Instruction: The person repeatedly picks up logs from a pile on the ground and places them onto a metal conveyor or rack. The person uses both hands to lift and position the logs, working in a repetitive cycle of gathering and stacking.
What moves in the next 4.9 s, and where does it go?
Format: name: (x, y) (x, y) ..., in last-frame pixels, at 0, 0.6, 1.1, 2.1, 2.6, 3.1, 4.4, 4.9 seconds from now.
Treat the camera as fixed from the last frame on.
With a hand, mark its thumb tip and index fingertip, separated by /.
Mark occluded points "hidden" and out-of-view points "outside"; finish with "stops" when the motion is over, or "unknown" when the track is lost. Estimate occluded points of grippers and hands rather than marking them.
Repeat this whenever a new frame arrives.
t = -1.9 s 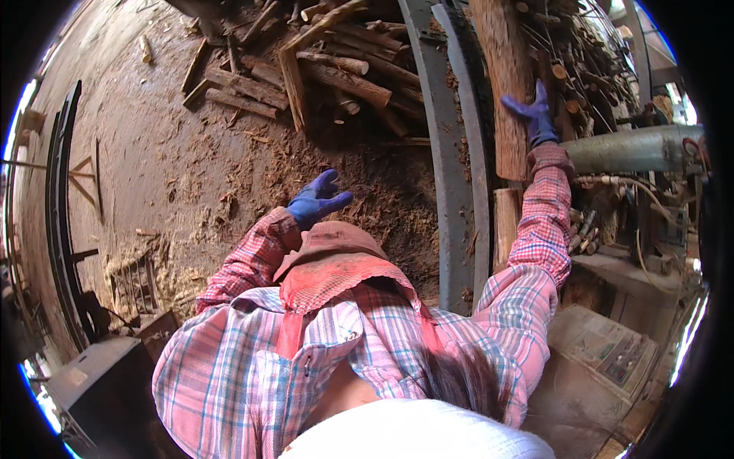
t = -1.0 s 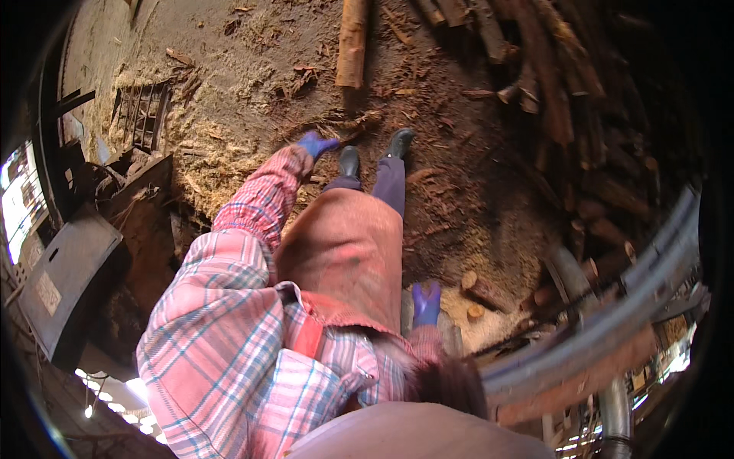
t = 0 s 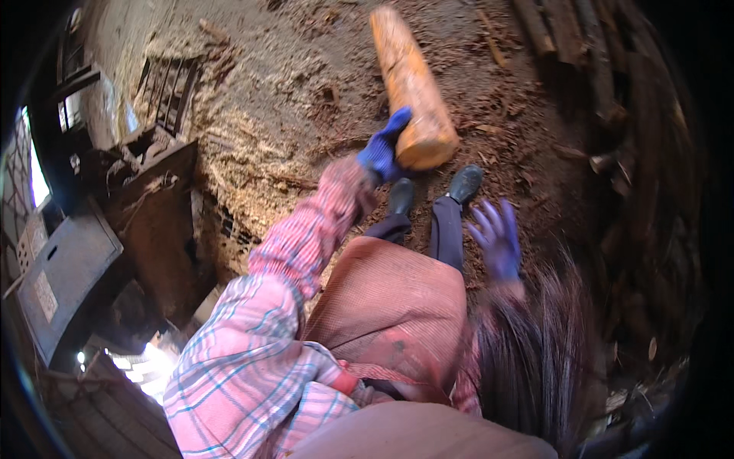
orange-brown log: (411, 90) outside hidden outside outside outside outside hidden
long reddish-brown log: (640, 138) (640, 138) (640, 138) (640, 138) (634, 135) (629, 163) hidden outside
left hand: (406, 111)/(426, 118) (432, 422)/(449, 405) outside (504, 293)/(485, 288) (553, 198)/(545, 205) (625, 194)/(618, 165) outside (426, 445)/(431, 396)
right hand: (508, 220)/(501, 200) (478, 381)/(452, 356) unknown

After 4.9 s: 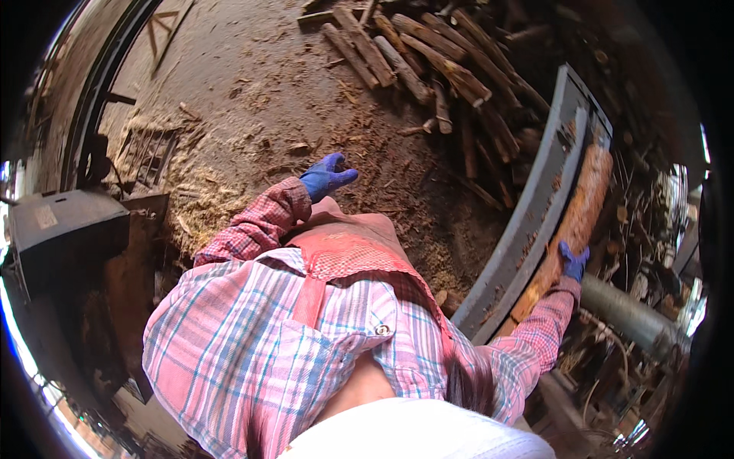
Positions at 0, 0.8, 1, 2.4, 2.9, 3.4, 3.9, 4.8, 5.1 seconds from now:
long reddish-brown log: (576, 224) (563, 262) (563, 262) (563, 262) (563, 262) (563, 262) hidden hidden hidden
long rough-barked log: (365, 46) (365, 46) (365, 46) (333, 79) (359, 80) (475, 139) (550, 234) (523, 290) (523, 290)
left hand: (353, 175)/(342, 159) (295, 123)/(287, 130) (302, 99)/(297, 109) (333, 79)/(336, 74) (346, 67)/(363, 71) (497, 89)/(527, 119) (437, 156)/(434, 156) (289, 152)/(291, 156) (247, 223)/(243, 227)
right hand: (561, 242)/(585, 241) (367, 165)/(385, 164) (365, 149)/(380, 153) (351, 80)/(347, 87) (349, 98)/(368, 93) (441, 210)/(470, 192) (520, 275)/(557, 281) (421, 214)/(444, 206) (388, 227)/(385, 234)

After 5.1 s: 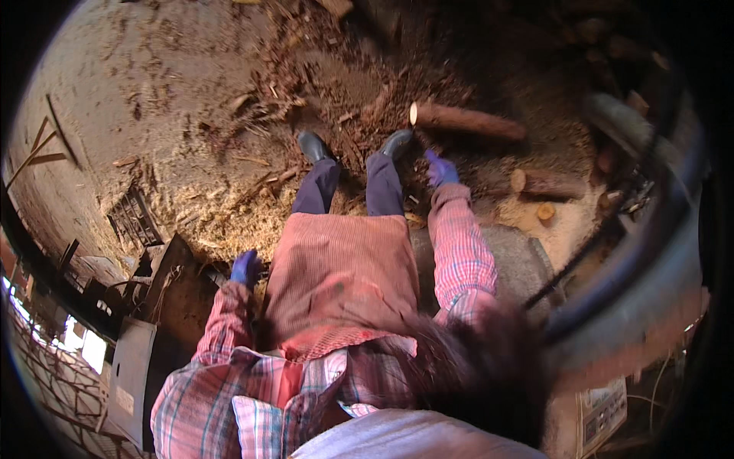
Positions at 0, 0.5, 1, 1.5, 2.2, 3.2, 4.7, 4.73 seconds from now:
reddish log with pale cut end: (467, 120) (459, 116) (366, 181) hidden (698, 275) (585, 329) stops
thick dark red log: hidden hidden hidden hidden hidden outside (301, 28) (300, 33)
left hand: (255, 252)/(254, 257) (272, 264)/(269, 261) (271, 137)/(272, 120) unknown
right hand: (432, 142)/(432, 151) (454, 109)/(443, 110) (379, 194)/(373, 172) outside/(551, 427) (645, 275)/(678, 271) (479, 105)/(473, 105) (362, 5)/(340, 23) (348, 12)/(337, 22)

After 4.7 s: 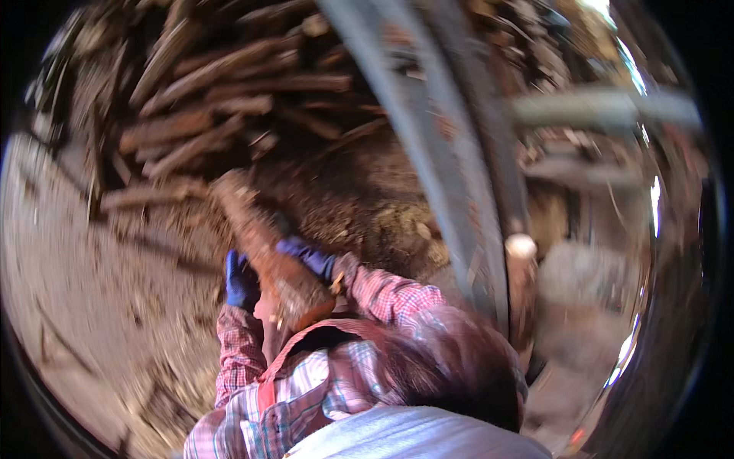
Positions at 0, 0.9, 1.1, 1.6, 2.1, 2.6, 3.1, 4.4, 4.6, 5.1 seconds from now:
thick dark red log: (270, 250) (564, 260) (505, 216) (510, 284) (510, 284) (510, 284) (510, 284) hidden hidden hidden
pinkish-brown log: hidden (246, 333) (246, 333) (246, 333) (246, 333) (219, 308) (285, 348) (517, 196) stops
short knotty log: (151, 195) (151, 195) (151, 195) (151, 195) (151, 195) (151, 195) (151, 195) (151, 195) (151, 195) (144, 252)
left hand: (232, 251)/(252, 244) (554, 273)/(551, 225) (371, 291)/(365, 277) (285, 352)/(278, 346) (236, 315)/(223, 310) (241, 315)/(239, 314) (279, 319)/(288, 312) (250, 359)/(241, 349) (208, 318)/(207, 318) (170, 240)/(162, 252)
right hand: (285, 237)/(278, 231) (546, 257)/(579, 214) (497, 235)/(527, 200) (394, 285)/(403, 253) (362, 270)/(365, 270) (296, 276)/(292, 275) (321, 315)/(314, 329) (365, 254)/(371, 223) (315, 301)/(317, 294) (346, 289)/(351, 290)

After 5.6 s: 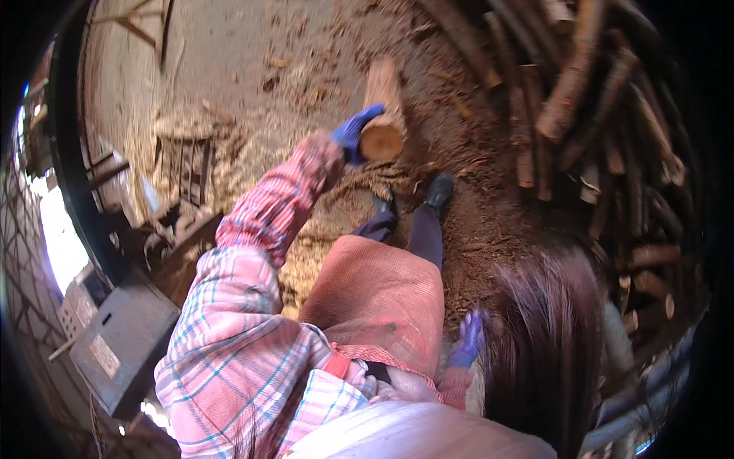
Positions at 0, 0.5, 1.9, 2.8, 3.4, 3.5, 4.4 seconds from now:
short knotty log: (383, 109) outside (607, 444) hidden hidden hidden outside
orange log with peeling bark: hidden hidden (525, 147) (376, 120) (363, 179) (376, 227) outside
left hand: (378, 128)/(386, 122) (438, 439)/(453, 408) (426, 334)/(421, 312) (386, 108)/(355, 106) (358, 195)/(381, 192) (363, 240)/(388, 238) outside
right hand: (480, 322)/(485, 315) (501, 396)/(478, 367) (587, 442)/(597, 455) (522, 353)/(526, 350) (442, 215)/(444, 200) (420, 237)/(414, 226) outside/(557, 451)

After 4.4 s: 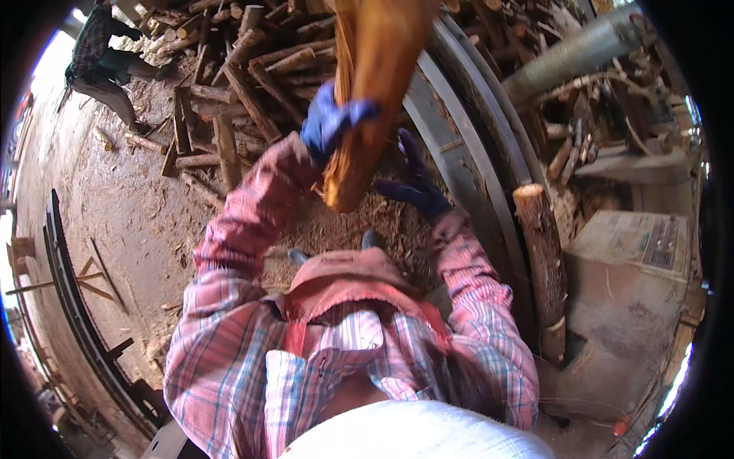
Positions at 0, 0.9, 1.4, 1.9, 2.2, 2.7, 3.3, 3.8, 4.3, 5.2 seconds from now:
orange log with peeling bark: (373, 86) (490, 112) (530, 146) (530, 146) (530, 146) (530, 146) (530, 146) (530, 146) hidden hidden
tan log with pale patch: (226, 151) (226, 151) (226, 151) (226, 151) (251, 199) (248, 209) (289, 220) (508, 87) (487, 98) hidden
left hand: (370, 107)/(371, 91) (272, 274)/(272, 275) (276, 310)/(275, 307) (274, 253)/(268, 257) (270, 212)/(253, 220) (266, 228)/(271, 225) (305, 260)/(319, 253) (396, 203)/(382, 190) (322, 241)/(309, 238) (285, 287)/(291, 292)
right hand: (404, 133)/(373, 133) (513, 174)/(535, 139) (367, 250)/(371, 238) (403, 267)/(409, 268) (391, 248)/(397, 248) (275, 206)/(280, 210) (303, 220)/(292, 238) (514, 135)/(530, 97) (500, 156)/(517, 128) (300, 155)/(311, 140)

